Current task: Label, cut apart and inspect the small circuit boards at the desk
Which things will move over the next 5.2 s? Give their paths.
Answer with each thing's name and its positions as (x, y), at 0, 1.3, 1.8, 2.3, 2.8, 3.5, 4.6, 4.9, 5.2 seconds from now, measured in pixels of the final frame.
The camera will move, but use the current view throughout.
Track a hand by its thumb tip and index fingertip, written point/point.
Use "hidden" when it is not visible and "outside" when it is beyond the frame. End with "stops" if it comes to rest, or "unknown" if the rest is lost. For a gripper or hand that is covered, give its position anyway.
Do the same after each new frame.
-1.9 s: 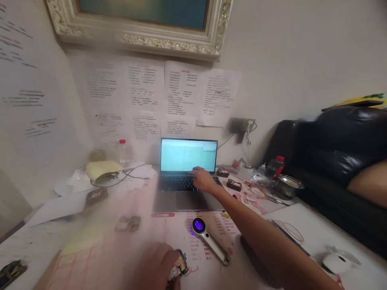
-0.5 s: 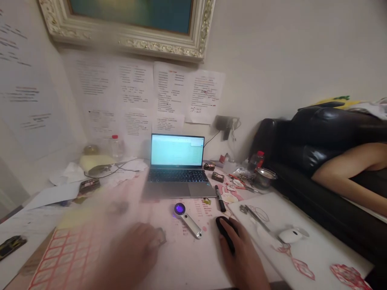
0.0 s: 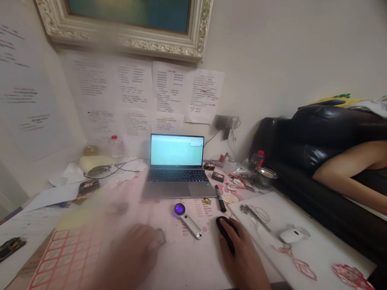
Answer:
left hand: (154, 243)/(160, 241) (150, 251)/(158, 246) stops
right hand: (223, 234)/(220, 220) (223, 241)/(221, 225) (223, 240)/(222, 223) (224, 240)/(223, 223) (223, 240)/(227, 222) (223, 241)/(225, 221) (223, 241)/(223, 223) stops

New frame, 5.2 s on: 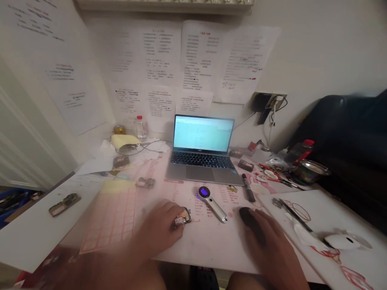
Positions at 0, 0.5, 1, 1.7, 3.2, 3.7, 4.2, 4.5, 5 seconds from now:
black computer mouse: (250, 221) (250, 221) (252, 222) (253, 225) (258, 228) stops
left hand: (177, 223)/(184, 218) (176, 222)/(185, 216) (177, 222)/(185, 213) (180, 223)/(184, 206) (180, 229)/(183, 221) stops
right hand: (248, 227)/(248, 210) (250, 226)/(249, 209) (251, 226)/(250, 210) (247, 227)/(254, 210) (192, 223)/(188, 226) (194, 225)/(189, 225) (194, 222)/(191, 221) (192, 225)/(190, 230) (191, 220)/(192, 232)

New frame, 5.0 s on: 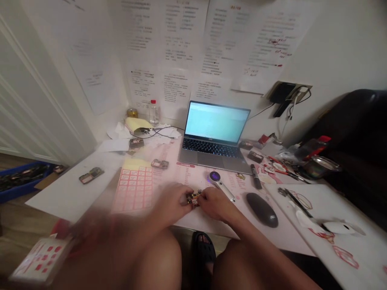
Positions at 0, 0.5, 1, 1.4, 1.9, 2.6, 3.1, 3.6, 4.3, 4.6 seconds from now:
black circuit board with copper patch: (193, 197) (193, 199) (193, 198) (193, 198) (198, 201) (202, 196) (202, 198) stops
worn red and white sticker: hidden hidden hidden hidden (202, 193) outside hidden hidden hidden hidden
left hand: (190, 204)/(193, 196) (190, 206)/(196, 198) (190, 206)/(196, 197) (190, 204)/(196, 195) (188, 203)/(195, 194) (192, 198)/(200, 196) (192, 199)/(197, 196) (168, 201)/(176, 185) (169, 195)/(176, 188) (178, 203)/(183, 192)
right hand: (201, 197)/(201, 206) (201, 206)/(192, 208) (199, 201)/(197, 208) (199, 201)/(195, 203) (204, 192)/(203, 199) outside unknown

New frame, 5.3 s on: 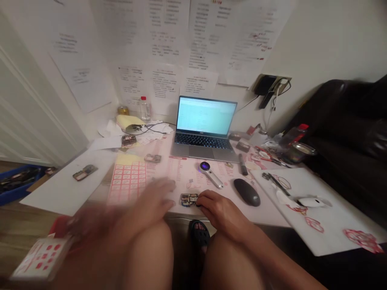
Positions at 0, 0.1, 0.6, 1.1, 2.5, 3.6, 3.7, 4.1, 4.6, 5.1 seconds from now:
left hand: (169, 200)/(176, 188) (169, 199)/(176, 188) (185, 200)/(192, 187) (185, 200)/(192, 188) (184, 201)/(193, 189) (160, 192)/(167, 180) (159, 192)/(168, 181) (160, 194)/(166, 183) stops
right hand: (203, 205)/(196, 209) (203, 201)/(196, 203) (202, 194)/(196, 192) (196, 198)/(192, 201) (199, 196)/(196, 200) (228, 202)/(226, 203) (215, 198)/(214, 202) (172, 190)/(166, 190) stops

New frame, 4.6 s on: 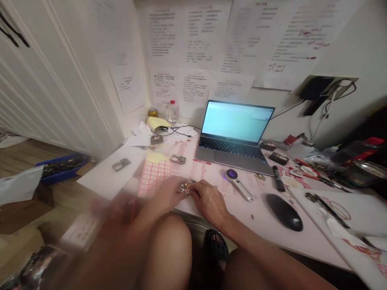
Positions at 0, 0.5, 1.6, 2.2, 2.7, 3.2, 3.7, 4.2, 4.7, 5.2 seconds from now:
black circuit board with copper patch: (187, 188) (186, 188) (189, 189) (195, 191) (195, 191) (195, 191) (195, 191) hidden hidden hidden
sheet of red-bordered labels: (155, 174) (155, 174) (155, 174) (155, 174) (155, 174) (155, 175) (171, 184) (180, 198) (184, 202) (190, 207)
left hand: (186, 194)/(190, 184) (186, 194)/(191, 184) (185, 193)/(192, 186) (185, 186)/(192, 182) unknown
right hand: (193, 190)/(189, 190) (194, 190)/(190, 190) (197, 192)/(194, 193) outside unknown

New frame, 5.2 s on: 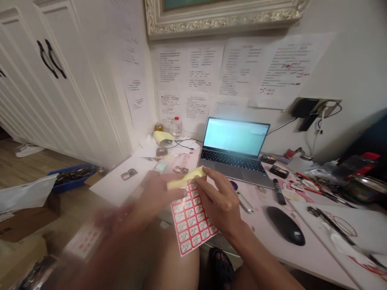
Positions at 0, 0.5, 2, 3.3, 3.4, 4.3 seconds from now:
sheet of red-bordered labels: (192, 213) (189, 211) (188, 224) (187, 225) (186, 225) (171, 175)
single red-bordered label: hidden hidden (190, 195) (197, 197) (196, 197) (220, 200)
left hand: (186, 189)/(184, 175) (179, 176)/(184, 180) (189, 196)/(189, 191) (185, 188)/(189, 188) (186, 187)/(190, 189) (172, 169)/(173, 166)
right hand: (202, 184)/(194, 180) (198, 183)/(194, 175) (196, 194)/(193, 191) (200, 195)/(195, 198) (200, 194)/(196, 197) (225, 201)/(230, 209)

